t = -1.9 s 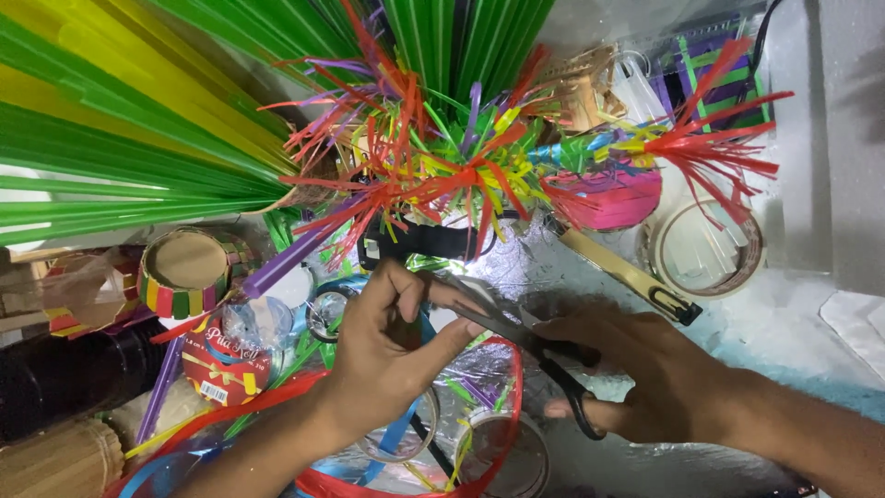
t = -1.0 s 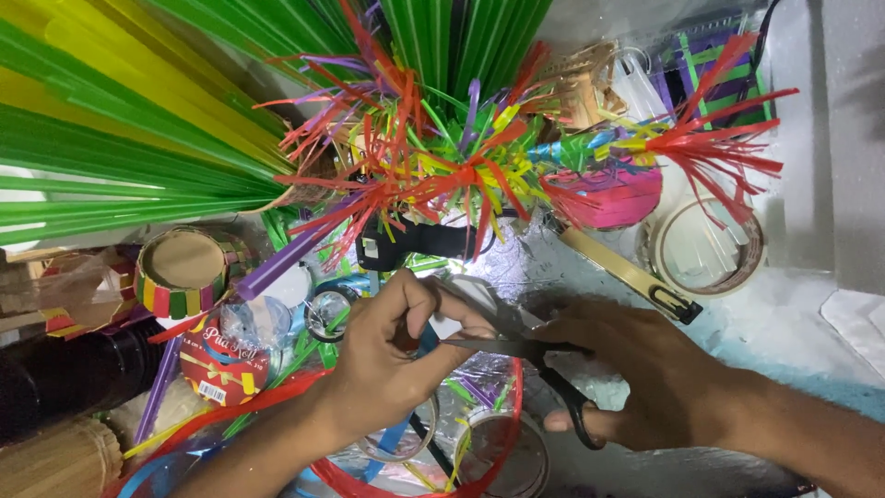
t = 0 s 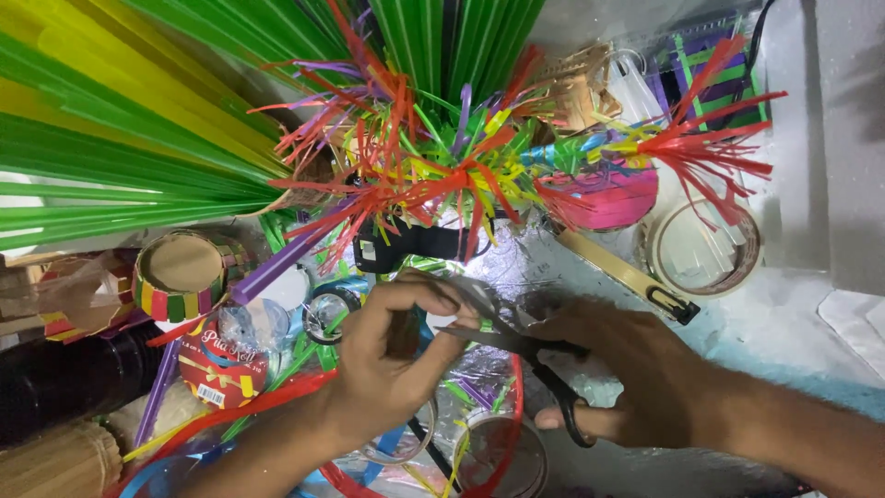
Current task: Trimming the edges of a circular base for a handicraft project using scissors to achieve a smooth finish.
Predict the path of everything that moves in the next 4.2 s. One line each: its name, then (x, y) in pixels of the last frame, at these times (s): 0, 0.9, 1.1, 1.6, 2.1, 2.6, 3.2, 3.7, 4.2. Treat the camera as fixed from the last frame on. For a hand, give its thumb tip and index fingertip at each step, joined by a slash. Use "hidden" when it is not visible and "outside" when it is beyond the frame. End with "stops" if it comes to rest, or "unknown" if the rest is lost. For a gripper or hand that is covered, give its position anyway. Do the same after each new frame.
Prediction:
black-handled scissors: (526, 346) (530, 339) (530, 333) (570, 297) (525, 334) (527, 331) (526, 333) stops
left hand: (458, 326)/(448, 311) (449, 315)/(398, 340) (431, 301)/(422, 263) (441, 303)/(443, 286) (458, 322)/(457, 310) (462, 316)/(458, 302) (468, 322)/(464, 308) (451, 312)/(455, 304) (457, 332)/(421, 321)
right hand: (542, 426)/(532, 329) (549, 392)/(548, 320) (553, 371)/(549, 318) (569, 359)/(598, 287) (549, 378)/(544, 318) (565, 366)/(541, 317) (553, 370)/(539, 321) (544, 373)/(540, 322) (548, 378)/(534, 326)

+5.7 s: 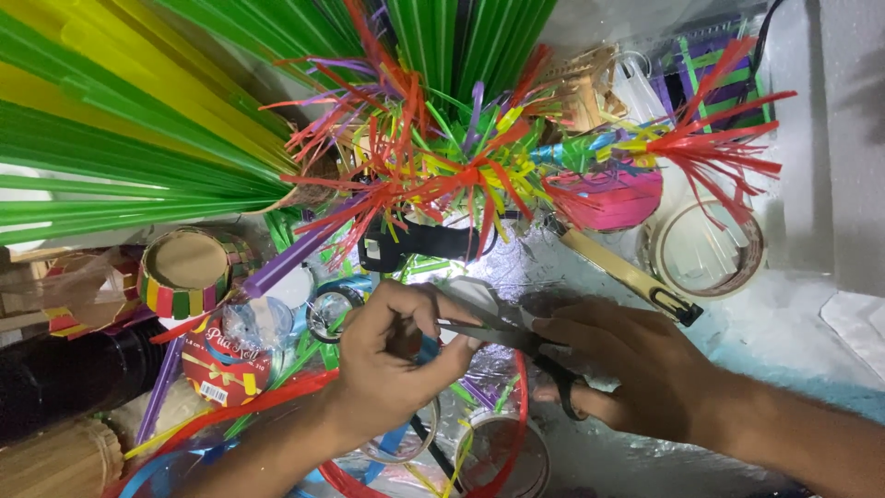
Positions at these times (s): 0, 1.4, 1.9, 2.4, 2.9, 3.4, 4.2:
left hand: (469, 337)/(431, 333) (468, 347)/(408, 339) (468, 348)/(410, 336) (466, 345)/(416, 330) (470, 344)/(420, 333) (471, 348)/(421, 334) (468, 342)/(425, 326)
right hand: (560, 381)/(541, 326) (559, 389)/(541, 334) (559, 378)/(536, 332) (561, 385)/(535, 332) (551, 393)/(540, 333) (553, 395)/(540, 333) (546, 403)/(539, 324)

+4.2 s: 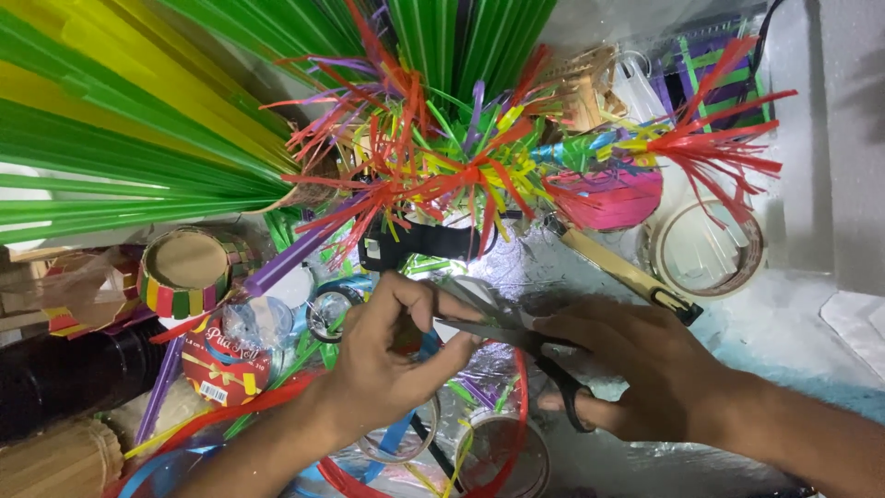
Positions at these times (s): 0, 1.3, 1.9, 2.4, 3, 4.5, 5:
small green plastic strip: hidden hidden (452, 287) hidden hidden (413, 320) (417, 317)
left hand: (468, 341)/(425, 326) (465, 336)/(411, 327) (462, 315)/(411, 311) (456, 324)/(404, 329) (456, 313)/(401, 315) (450, 306)/(397, 322) (462, 312)/(399, 323)
right hand: (546, 403)/(539, 324) (546, 384)/(540, 328) (582, 366)/(546, 317) (549, 382)/(544, 322) (560, 371)/(546, 315) (545, 390)/(545, 313) (583, 372)/(544, 312)

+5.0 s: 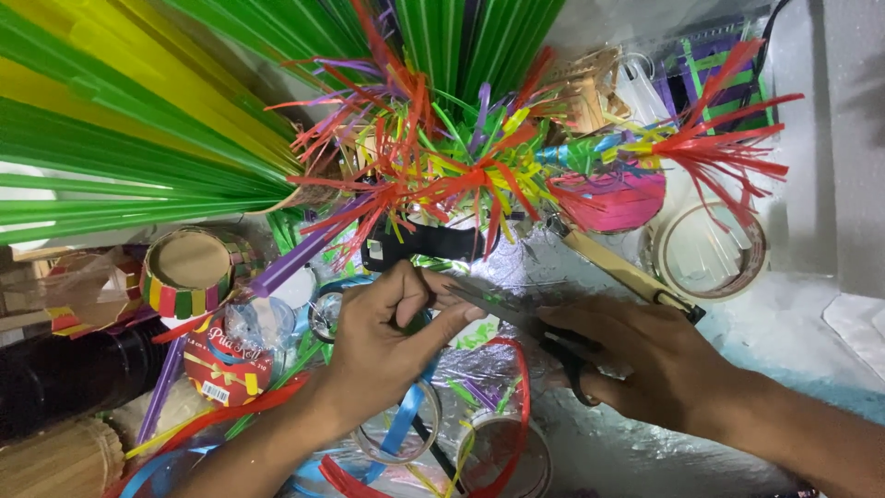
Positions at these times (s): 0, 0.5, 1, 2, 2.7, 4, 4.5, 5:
black-handled scissors: (535, 328) (534, 330) (537, 327) (566, 321) (582, 312) (606, 304) (605, 312) (619, 288)
left hand: (464, 313)/(401, 324) (456, 313)/(404, 327) (463, 307)/(402, 324) (527, 352)/(519, 288) (515, 350)/(508, 279) (522, 356)/(520, 288) (514, 307)/(520, 307) (504, 276)/(500, 273)
right hand: (585, 374)/(546, 314) (548, 391)/(543, 319) (557, 376)/(548, 316) (606, 358)/(577, 304) (623, 349)/(598, 299) (658, 355)/(628, 291) (633, 350)/(615, 290) (655, 337)/(638, 277)

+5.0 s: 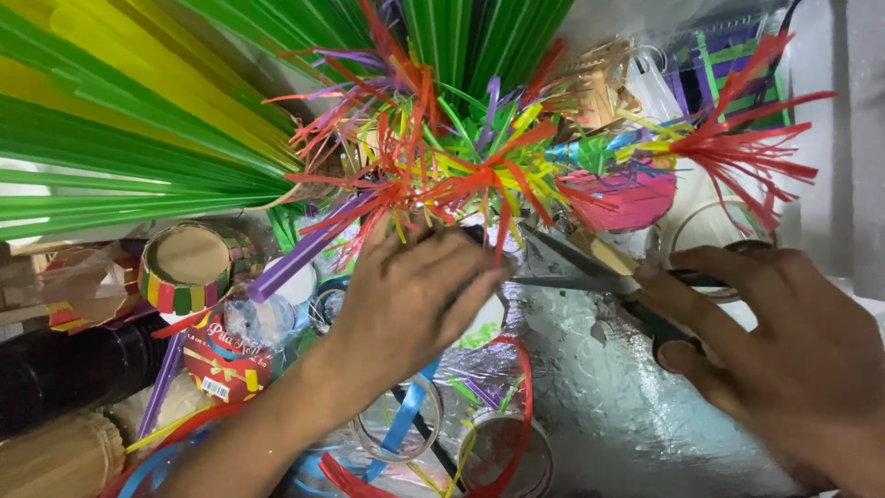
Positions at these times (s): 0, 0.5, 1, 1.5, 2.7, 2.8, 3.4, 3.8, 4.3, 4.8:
black-handled scissors: (625, 288) (630, 314) (618, 304) (604, 312) (599, 308) (598, 308) (599, 310) (597, 365) (582, 362) (582, 364)
jar with white octagonal lid: (474, 315) (474, 315) (465, 318) (451, 372) (390, 361) (389, 361) (402, 331) (412, 302) stops
left hand: (508, 275)/(503, 271) (468, 269)/(485, 253) (484, 355)/(463, 280) (464, 412)/(452, 335) (430, 415)/(372, 320) (432, 413)/(372, 319) (450, 362)/(381, 286) (464, 337)/(395, 267) (458, 339)/(393, 278) (451, 336)/(383, 276)
right hand: (661, 339)/(645, 277) (710, 433)/(711, 359) (673, 350)/(636, 294) (660, 351)/(618, 309) (654, 344)/(606, 304) (665, 339)/(608, 303) (664, 338)/(617, 305) (664, 398)/(622, 351) (633, 393)/(595, 353) (634, 397)/(597, 354)

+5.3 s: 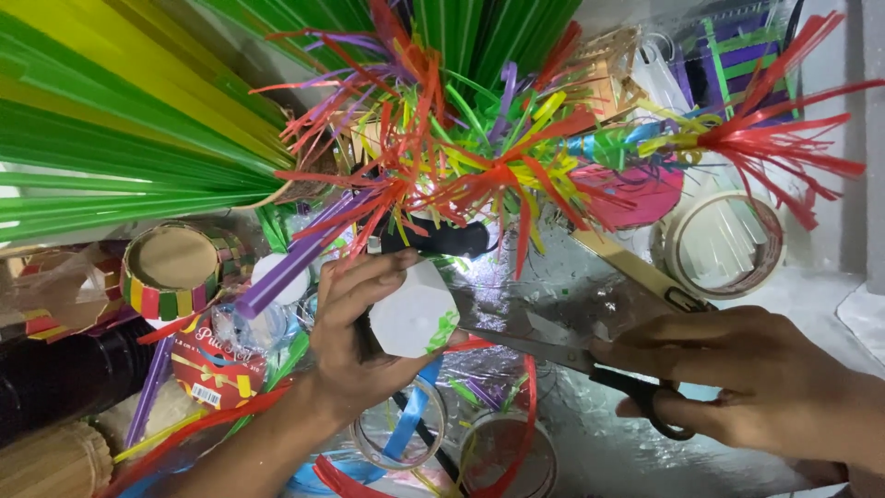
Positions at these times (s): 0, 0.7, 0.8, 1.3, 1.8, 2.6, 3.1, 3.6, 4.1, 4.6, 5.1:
black-handled scissors: (588, 364) (593, 381) (596, 388) (604, 390) (581, 376) (554, 364) (553, 352) (586, 344) (614, 308) (591, 306) (587, 298)
jar with white octagonal lid: (413, 311) (416, 313) (416, 313) (418, 315) (412, 323) (419, 335) (420, 335) (424, 333) (414, 327) stops
left hand: (455, 335)/(391, 284) (458, 340)/(394, 295) (450, 332)/(397, 296) (460, 348)/(397, 292) (462, 354)/(396, 280) (464, 392)/(405, 281) (463, 397)/(405, 280) (469, 388)/(410, 279) (463, 360)/(397, 283) (467, 357)/(405, 285) (468, 356)/(407, 286)
right hand: (628, 401)/(599, 353) (637, 453)/(588, 370) (641, 465)/(593, 381) (655, 473)/(601, 385) (638, 403)/(604, 365) (592, 364)/(571, 356) (582, 352)/(567, 338) (614, 360)/(607, 337) (676, 359)/(627, 301) (642, 347)/(596, 310) (641, 339)/(594, 306)

